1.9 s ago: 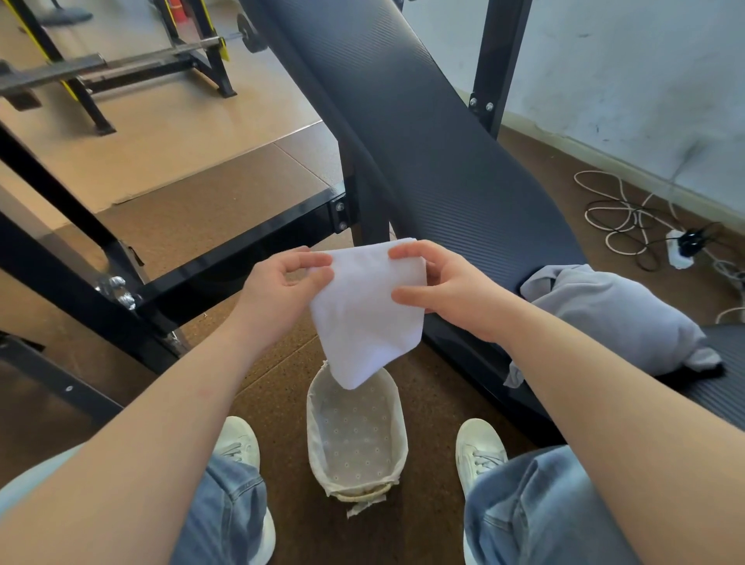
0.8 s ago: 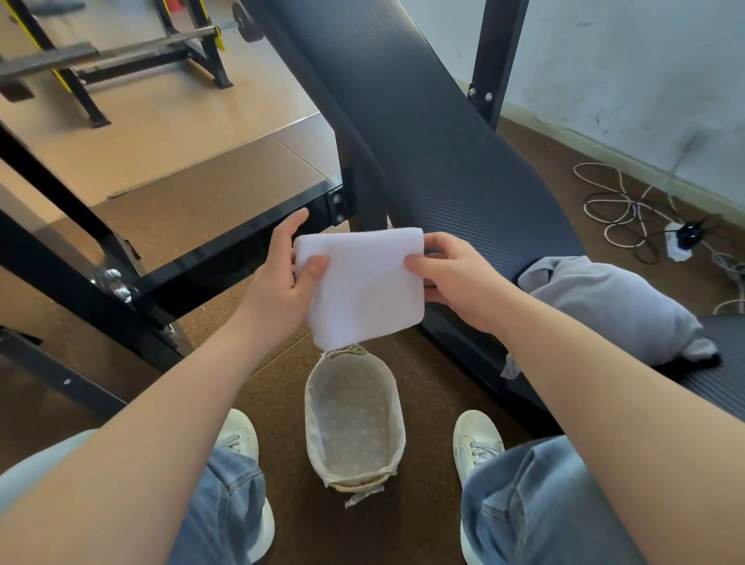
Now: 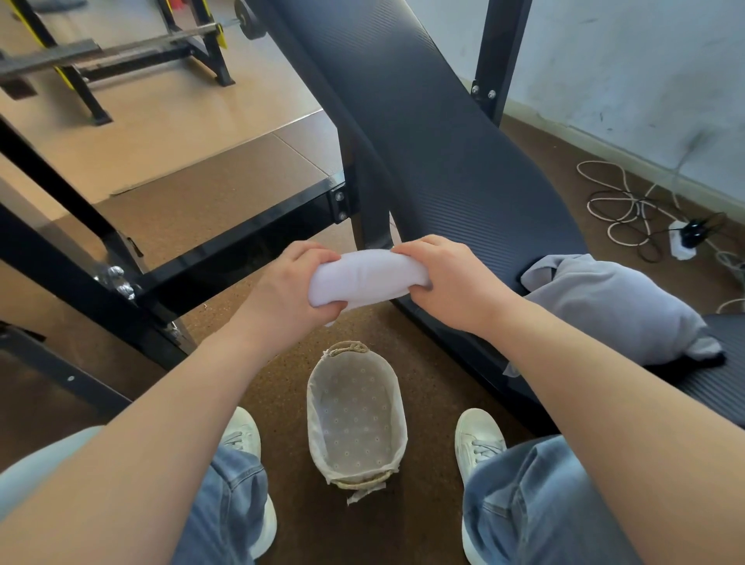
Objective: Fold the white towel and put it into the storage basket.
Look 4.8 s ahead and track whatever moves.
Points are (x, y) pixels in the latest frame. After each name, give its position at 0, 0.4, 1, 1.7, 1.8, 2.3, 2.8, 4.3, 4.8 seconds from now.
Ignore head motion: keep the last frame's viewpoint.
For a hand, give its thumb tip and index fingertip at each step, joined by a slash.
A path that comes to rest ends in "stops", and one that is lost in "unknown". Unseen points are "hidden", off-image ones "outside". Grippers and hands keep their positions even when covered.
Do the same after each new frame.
white towel: (368, 280) (368, 298) (375, 316) (357, 331) (356, 338) (351, 405) (359, 431) (353, 447) (351, 453)
left hand: (342, 306)/(334, 257) (350, 306)/(341, 263) (339, 329)/(342, 283) (321, 299)/(317, 287) (323, 311)/(313, 291) (333, 389)/(340, 379) (349, 428)/(353, 427) (340, 456)/(344, 439) (337, 447)/(340, 433)
right hand: (410, 283)/(390, 248) (388, 320)/(384, 270) (394, 266)/(395, 296) (379, 320)/(377, 286) (376, 326)/(371, 292) (362, 397)/(361, 380) (370, 422)/(360, 412) (367, 455)/(353, 434) (362, 456)/(345, 424)

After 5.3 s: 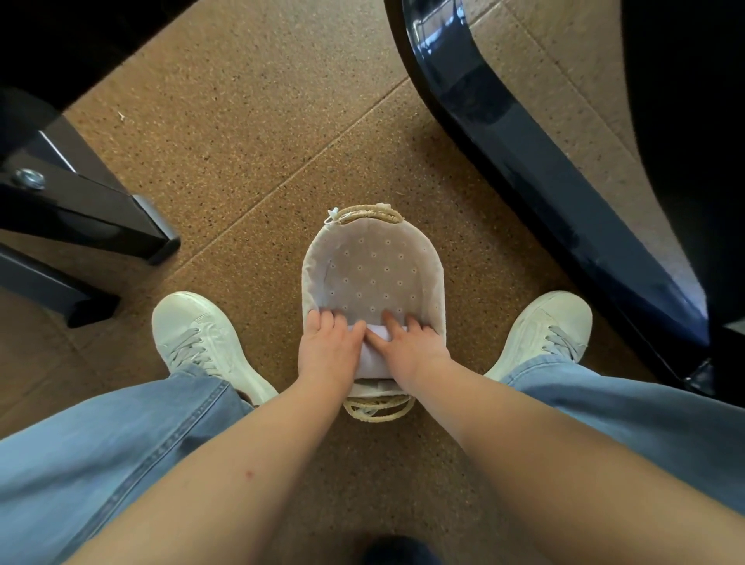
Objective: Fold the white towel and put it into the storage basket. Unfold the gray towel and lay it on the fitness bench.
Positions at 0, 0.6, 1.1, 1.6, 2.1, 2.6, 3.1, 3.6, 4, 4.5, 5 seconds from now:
left hand: (351, 351)/(352, 327) (386, 359)/(375, 297) (493, 372)/(500, 238) outside outside unknown
right hand: (388, 370)/(360, 317) (421, 360)/(397, 287) (537, 355)/(544, 211) unknown

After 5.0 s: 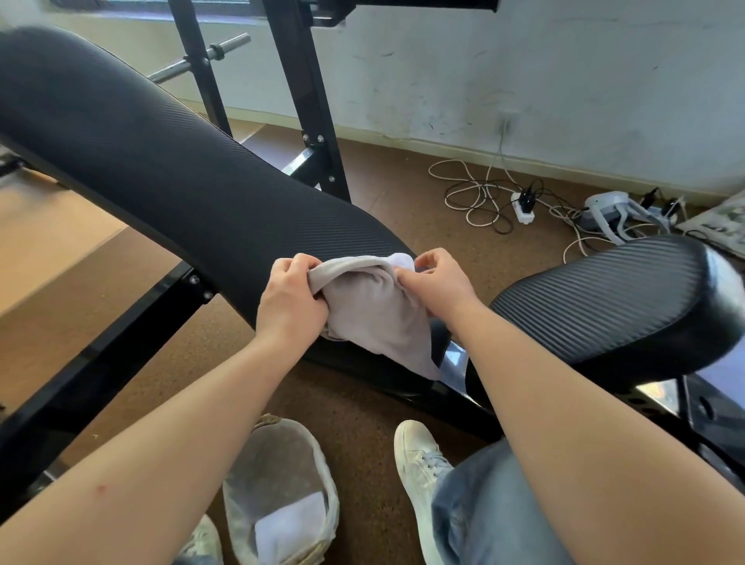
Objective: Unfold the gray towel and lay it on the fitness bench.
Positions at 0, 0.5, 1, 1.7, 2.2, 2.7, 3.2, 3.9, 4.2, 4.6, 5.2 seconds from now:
gray towel: (370, 309) (345, 322) (373, 310) (365, 345) (363, 332) (334, 286) (344, 297) (291, 354) (253, 370) (266, 368) (237, 348)
white towel: (402, 261) (392, 365) (399, 349) (388, 332) (409, 323) (439, 308) (438, 324) stops
left hand: (312, 296)/(320, 269) (339, 273)/(341, 277) (365, 331)/(364, 258) (366, 335)/(383, 269) (356, 364)/(357, 325) (300, 276)/(288, 266) (310, 300)/(311, 270) (224, 307)/(232, 243) (178, 270)/(157, 221) (162, 269)/(183, 266) (67, 297)/(107, 289)
right hand: (394, 271)/(409, 269) (351, 337)/(381, 248) (369, 313)/(411, 250) (368, 350)/(398, 256) (430, 320)/(414, 266) (443, 320)/(455, 262) (369, 292)/(377, 254) (265, 323)/(232, 288) (197, 321)/(195, 306) (184, 302)/(189, 296) (227, 273)/(248, 284)

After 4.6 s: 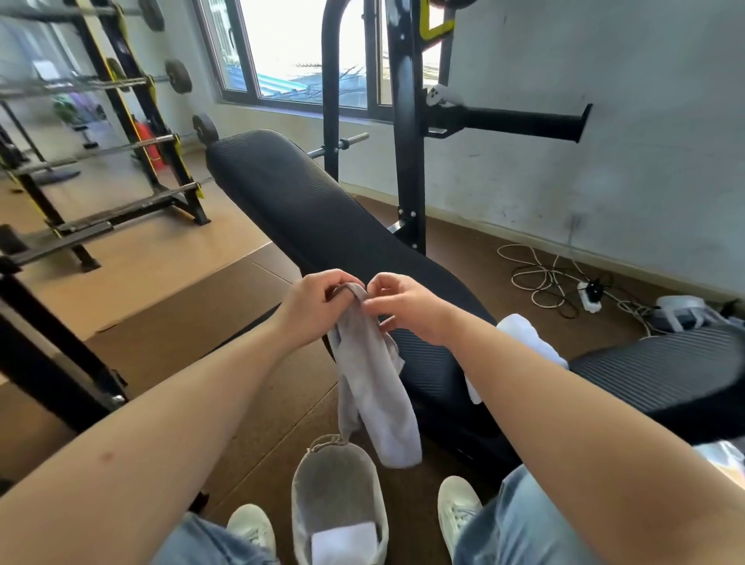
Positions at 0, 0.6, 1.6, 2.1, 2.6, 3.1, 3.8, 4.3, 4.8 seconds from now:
gray towel: (372, 379) (352, 361) (342, 355) (319, 335) (286, 329) (333, 295) (351, 276) (358, 273) (357, 268)
left hand: (353, 286)/(364, 286) (292, 293)/(310, 293) (198, 290)/(206, 280) (160, 258)/(164, 257) (155, 254)/(164, 254) (240, 208)/(245, 208) (307, 181)/(310, 176) (339, 204)/(317, 180) (342, 194)/(335, 180)
right hand: (362, 308)/(368, 305) (392, 295)/(404, 304) (458, 295)/(450, 296) (441, 287)/(429, 294) (417, 277)/(411, 288) (431, 275)/(425, 284) (450, 262)/(453, 266) (407, 262)/(422, 248) (417, 265)/(439, 259)

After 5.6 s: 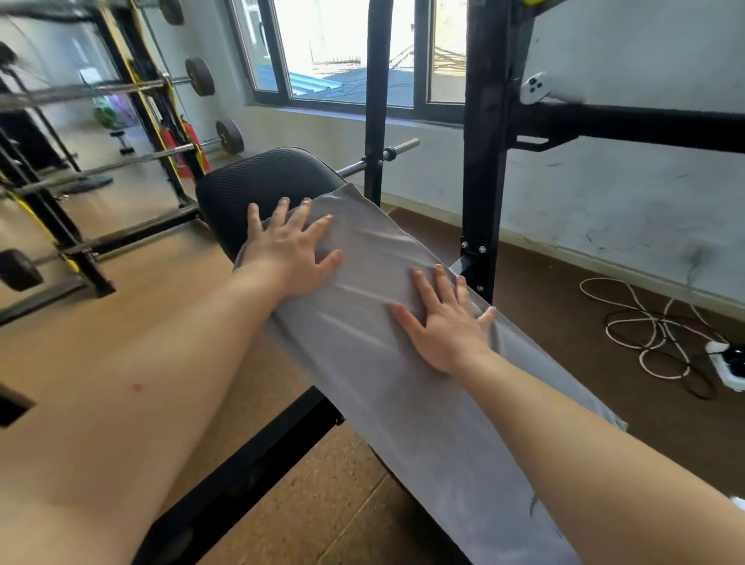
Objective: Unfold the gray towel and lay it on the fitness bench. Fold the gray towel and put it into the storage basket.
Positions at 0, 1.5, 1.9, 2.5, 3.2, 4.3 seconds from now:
gray towel: (410, 367) (402, 370) (421, 365) (422, 363) (420, 362) (379, 336)
left hand: (339, 247)/(327, 213) (349, 276)/(345, 244) (440, 388)/(436, 353) outside/(549, 564) outside (318, 346)/(321, 354)
right hand: (395, 302)/(416, 268) (379, 263)/(395, 231) (481, 370)/(494, 327) (584, 442)/(593, 406) (612, 447)/(617, 424) (490, 281)/(472, 273)

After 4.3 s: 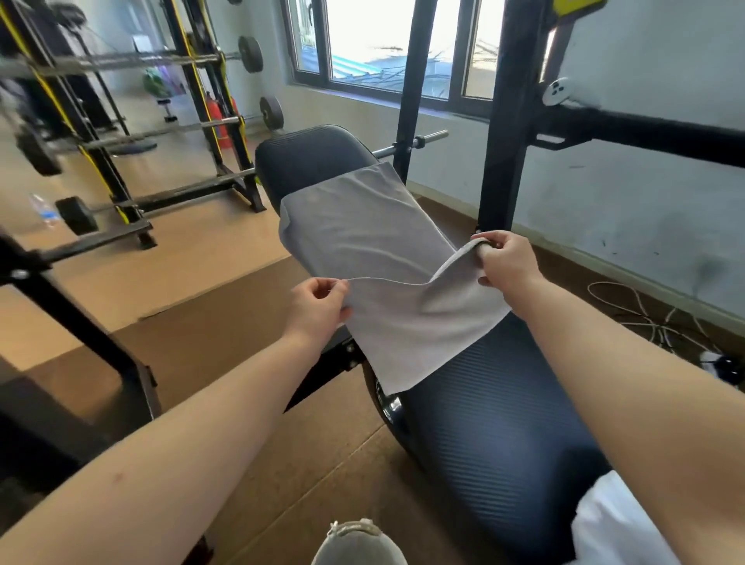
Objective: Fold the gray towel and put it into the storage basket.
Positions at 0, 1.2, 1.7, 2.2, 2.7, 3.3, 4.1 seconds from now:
gray towel: (390, 280) (369, 253) (357, 249) (360, 237) (349, 210) (355, 253) outside
left hand: (343, 279)/(344, 286) (274, 201)/(279, 207) (258, 203)/(267, 208) (260, 184)/(257, 191) (229, 138)/(223, 134) (155, 119)/(145, 107) (173, 413)/(177, 407)
right hand: (484, 247)/(471, 240) (398, 164)/(390, 166) (379, 160)/(374, 163) (394, 141)/(397, 137) (438, 105)/(439, 99) (518, 117)/(519, 97) (610, 535)/(594, 526)

